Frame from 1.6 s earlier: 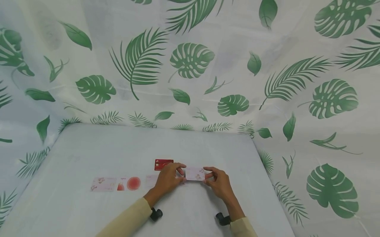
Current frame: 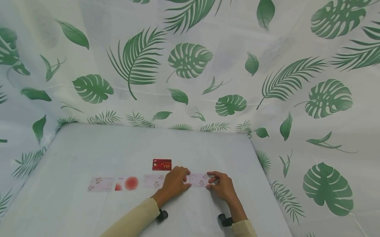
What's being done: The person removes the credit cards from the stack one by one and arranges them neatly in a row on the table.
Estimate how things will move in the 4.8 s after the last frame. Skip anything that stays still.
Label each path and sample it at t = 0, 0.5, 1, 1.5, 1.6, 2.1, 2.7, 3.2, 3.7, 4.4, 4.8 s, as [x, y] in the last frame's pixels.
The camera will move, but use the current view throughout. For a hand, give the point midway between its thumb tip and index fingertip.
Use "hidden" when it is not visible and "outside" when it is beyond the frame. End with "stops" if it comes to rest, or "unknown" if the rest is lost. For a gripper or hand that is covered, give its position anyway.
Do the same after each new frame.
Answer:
red VIP card: [161, 165] [161, 165] [163, 165] [164, 165] [164, 165] [163, 165] [162, 164] [162, 165] [166, 162] [173, 163] [178, 162]
left hand: [197, 179] [192, 175] [181, 170] [172, 165] [170, 164] [164, 162] [163, 162] [163, 162] [167, 161] [173, 161] [177, 161]
right hand: [214, 179] [209, 172] [199, 168] [190, 164] [189, 164] [183, 165] [179, 164] [177, 164] [180, 162] [187, 161] [191, 162]

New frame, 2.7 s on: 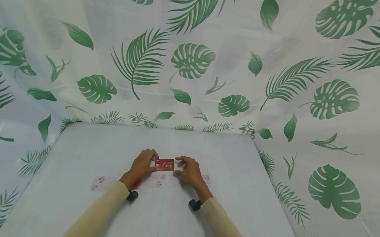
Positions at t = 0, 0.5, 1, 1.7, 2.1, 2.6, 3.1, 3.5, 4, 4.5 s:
red VIP card: [164, 165] [165, 165] [168, 162] [175, 163] [180, 162] [188, 165] [194, 168] [199, 169] [202, 171] [208, 174]
left hand: [165, 163] [166, 162] [169, 161] [175, 162] [180, 161] [186, 162] [191, 165] [196, 166] [199, 169] [205, 171]
right hand: [182, 165] [179, 164] [182, 162] [189, 162] [194, 163] [201, 165] [207, 168] [213, 169] [217, 172] [222, 175]

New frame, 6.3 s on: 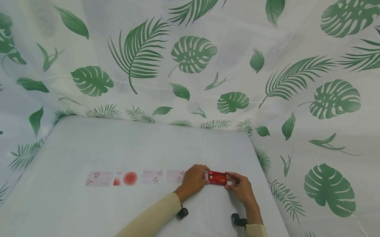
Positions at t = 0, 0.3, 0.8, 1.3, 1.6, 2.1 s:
right hand: [232, 179] [233, 180] [234, 180] [234, 177] [234, 171] [228, 164]

